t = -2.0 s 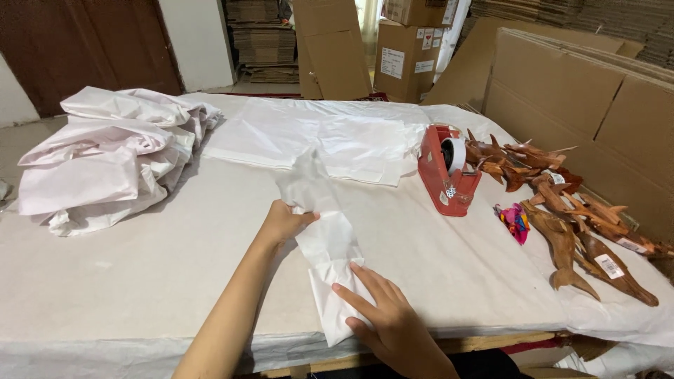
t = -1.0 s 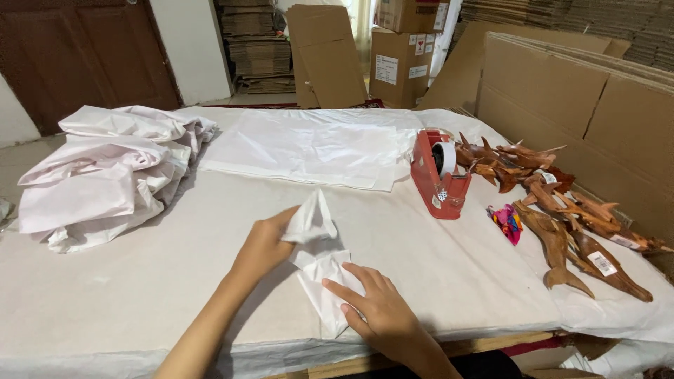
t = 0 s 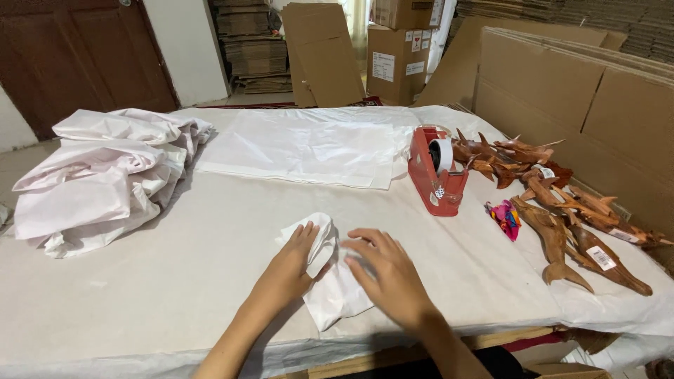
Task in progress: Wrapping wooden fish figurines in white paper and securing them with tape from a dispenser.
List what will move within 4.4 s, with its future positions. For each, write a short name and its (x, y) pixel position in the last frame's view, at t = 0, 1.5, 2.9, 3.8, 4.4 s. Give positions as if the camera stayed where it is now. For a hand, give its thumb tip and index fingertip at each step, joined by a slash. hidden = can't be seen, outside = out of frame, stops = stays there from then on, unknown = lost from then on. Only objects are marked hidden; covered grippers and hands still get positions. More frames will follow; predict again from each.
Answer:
left hand: (327, 267)/(320, 225) (294, 277)/(324, 240) (313, 278)/(320, 264) stops
right hand: (347, 262)/(341, 246) (347, 273)/(331, 252) (447, 164)/(453, 168) (458, 168)/(455, 174) (481, 159)/(461, 180)

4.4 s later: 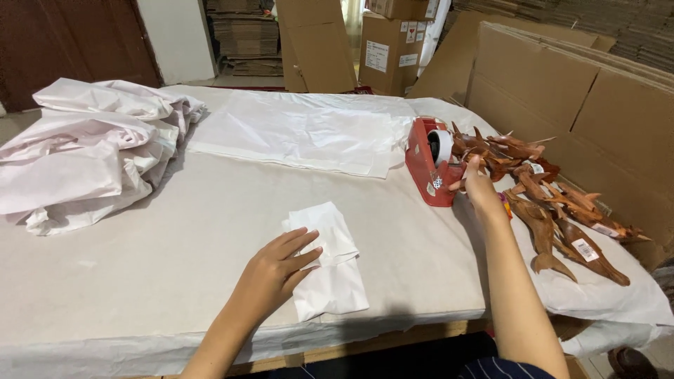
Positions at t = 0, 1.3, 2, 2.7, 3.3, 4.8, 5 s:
strip of clear tape: hidden (460, 160) (460, 161) (456, 164) (456, 166) (372, 189) (377, 191)
right hand: (479, 152)/(457, 172) (458, 159)/(449, 172) (456, 164)/(448, 177) (456, 164)/(450, 174) (456, 164)/(451, 174) (373, 215)/(377, 177) (374, 208)/(375, 196)

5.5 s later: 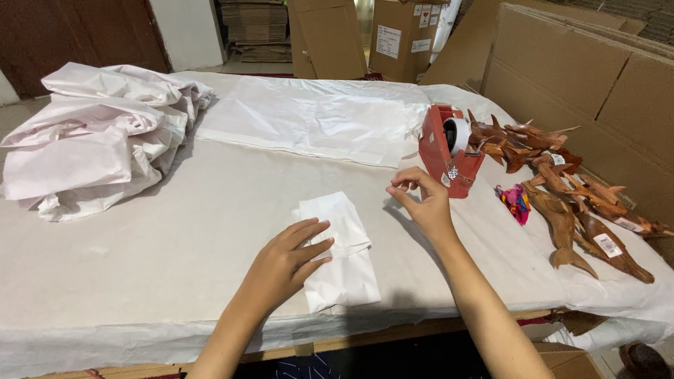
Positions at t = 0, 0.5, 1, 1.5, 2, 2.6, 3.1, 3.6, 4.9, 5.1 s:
white paper-wrapped parcel: (339, 252) (338, 252) (333, 251) (332, 252) (332, 252) (332, 253) (332, 253) (333, 253) (361, 226) (344, 231)
strip of clear tape: (394, 185) (398, 177) (344, 248) (341, 253) (343, 253) (340, 254) (340, 254) (341, 258) hidden hidden
left hand: (326, 258)/(333, 242) (326, 259)/(332, 243) (325, 261)/(332, 246) (325, 262)/(332, 247) (324, 261)/(333, 247) (324, 261)/(339, 253) (325, 263)/(337, 254) (324, 262)/(337, 255) (324, 250)/(281, 194) (304, 231)/(268, 191)
right hand: (390, 188)/(394, 184) (386, 194)/(390, 190) (342, 249)/(347, 251) (339, 253)/(346, 258) (341, 255)/(345, 257) (341, 263)/(339, 255) (344, 267)/(340, 256) (372, 276)/(343, 271) (393, 251)/(385, 232) (415, 228)/(390, 217)

